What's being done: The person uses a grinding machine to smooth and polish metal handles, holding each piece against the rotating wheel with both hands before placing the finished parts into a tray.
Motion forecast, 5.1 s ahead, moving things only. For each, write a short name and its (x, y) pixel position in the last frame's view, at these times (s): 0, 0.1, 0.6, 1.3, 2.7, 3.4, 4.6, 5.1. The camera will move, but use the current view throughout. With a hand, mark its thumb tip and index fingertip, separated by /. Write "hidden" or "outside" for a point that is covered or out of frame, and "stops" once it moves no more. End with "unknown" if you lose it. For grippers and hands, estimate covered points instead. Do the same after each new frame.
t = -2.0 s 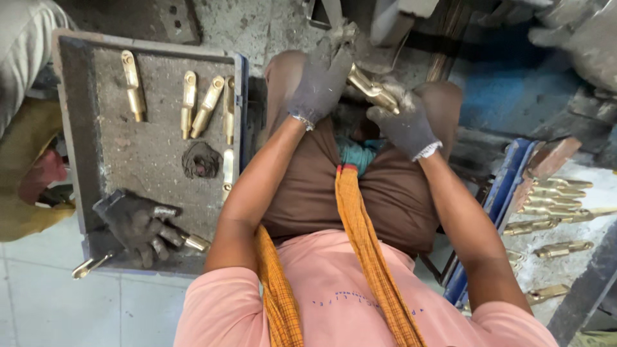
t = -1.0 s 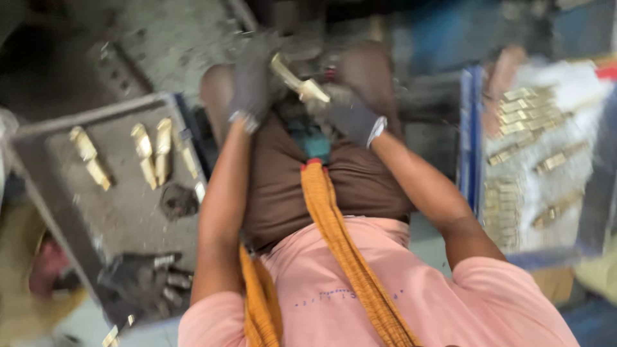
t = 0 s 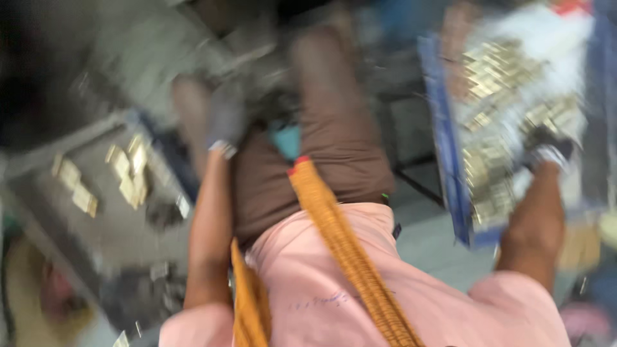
brass handle with eyelet: (75, 185) (75, 185) (75, 185) (75, 185) (152, 152) (253, 154) (232, 66) (239, 52)
left hand: (252, 93)/(254, 89) (268, 98)/(266, 88) (145, 159)/(136, 151) (106, 186)/(98, 195) (195, 136)/(200, 125) (166, 140)/(175, 118) (254, 48)/(265, 44) (264, 55)/(265, 48)
right hand: (514, 132)/(535, 115) (517, 116)/(536, 103) (389, 57)/(384, 45) (264, 104)/(270, 91) (237, 140)/(234, 93) (271, 161)/(269, 143) (306, 66)/(301, 50) (297, 66)/(291, 48)

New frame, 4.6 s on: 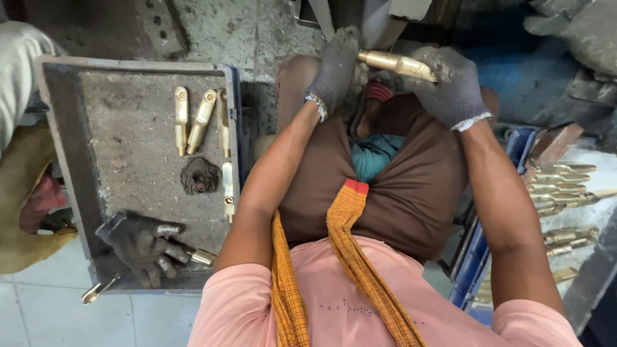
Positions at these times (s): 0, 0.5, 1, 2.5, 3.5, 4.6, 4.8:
brass handle with eyelet: (395, 65) (390, 61) (394, 61) (387, 62) (395, 53) (388, 44) (393, 46)
left hand: (355, 42)/(362, 42) (348, 50)/(350, 43) (357, 63)/(354, 29) (349, 38)/(350, 27) (360, 37)/(359, 17) (358, 26)/(351, 22) (364, 25)/(357, 19)
right hand: (408, 79)/(412, 64) (396, 76)/(400, 57) (399, 75)/(401, 53) (410, 58)/(405, 72) (403, 65)/(410, 47) (417, 38)/(418, 49) (420, 31)/(421, 46)

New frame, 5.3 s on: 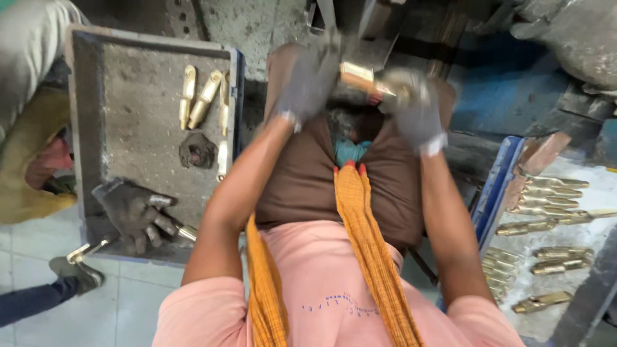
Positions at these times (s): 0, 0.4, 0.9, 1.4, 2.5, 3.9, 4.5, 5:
brass handle with eyelet: (371, 82) (379, 93) (366, 55) (367, 59) (354, 53) (360, 50) (350, 49) (345, 40)
left hand: (335, 54)/(333, 46) (333, 69)/(343, 44) (332, 48)/(330, 37) (334, 48)/(337, 24) (316, 24)/(317, 14) (331, 53)/(341, 72) (316, 25)/(321, 25) (307, 18)/(308, 22)
right hand: (392, 87)/(392, 83) (388, 103)/(400, 90) (374, 62)/(378, 50) (387, 67)/(388, 60) (371, 67)/(362, 73) (397, 22)/(395, 11) (389, 46)/(377, 55) (390, 28)/(375, 37)

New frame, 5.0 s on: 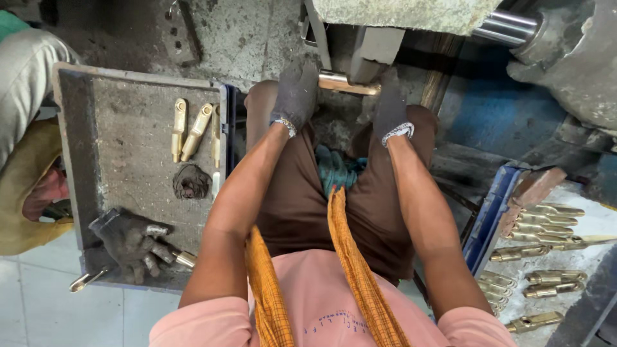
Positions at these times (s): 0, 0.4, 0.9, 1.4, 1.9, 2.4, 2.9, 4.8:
brass handle with eyelet: (348, 85) (341, 79) (359, 104) (366, 138) (360, 105) (359, 96) (354, 182) (346, 142)
left hand: (312, 70)/(312, 72) (307, 52)/(312, 64) (323, 75)/(325, 81) (350, 93)/(361, 99) (346, 80)/(353, 86) (349, 81)/(359, 87) (348, 128)/(364, 130) (329, 107)/(341, 110)
right hand: (391, 72)/(377, 79) (384, 68)/(368, 80) (395, 94)/(384, 119) (370, 169)/(380, 178) (350, 110)/(358, 112) (354, 104)/(349, 96) (330, 217)/(348, 214) (351, 178)/(360, 167)

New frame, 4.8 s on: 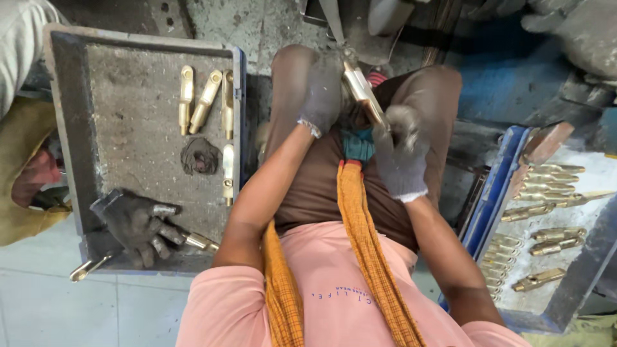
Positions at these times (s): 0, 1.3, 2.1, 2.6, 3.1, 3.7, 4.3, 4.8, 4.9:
brass handle with eyelet: (364, 94) (360, 61) (366, 90) (373, 128) (369, 77) (365, 51) (382, 115) (387, 59) (383, 60)
left hand: (341, 62)/(353, 66) (348, 41)/(365, 48) (369, 59)/(377, 74) (382, 81)/(392, 90) (358, 49)/(374, 59) (362, 48)/(364, 54) (347, 80)/(354, 69) (346, 35)/(351, 34) (343, 34)/(347, 31)
right hand: (377, 127)/(385, 115) (370, 54)/(352, 52) (353, 117)/(349, 104) (357, 169)/(353, 144) (377, 97)/(361, 87) (379, 47)/(358, 48) (407, 124)/(399, 121) (422, 49)/(411, 55) (416, 38)/(410, 48)

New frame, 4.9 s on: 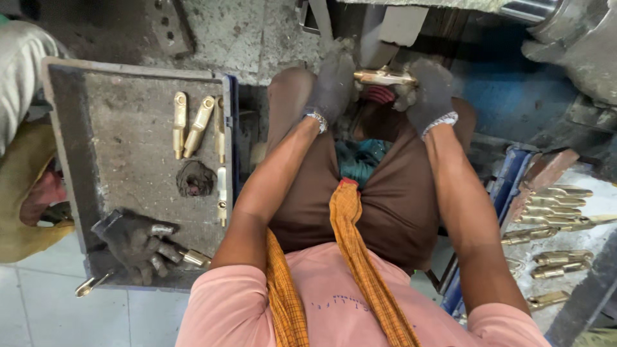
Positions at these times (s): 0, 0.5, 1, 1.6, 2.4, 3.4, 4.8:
brass handle with eyelet: (385, 78) (378, 75) (377, 85) (364, 73) (383, 96) (377, 88) (365, 85)
left hand: (345, 54)/(349, 51) (341, 62)/(344, 54) (347, 70)/(346, 58) (333, 59)/(334, 50) (338, 86)/(344, 92) (357, 75)/(366, 78) (354, 62)/(356, 76)
right hand: (417, 57)/(411, 67) (412, 62)/(409, 66) (410, 82)/(399, 89) (397, 65)/(387, 76) (424, 93)/(409, 89) (374, 104)/(369, 97) (365, 79)/(348, 74)

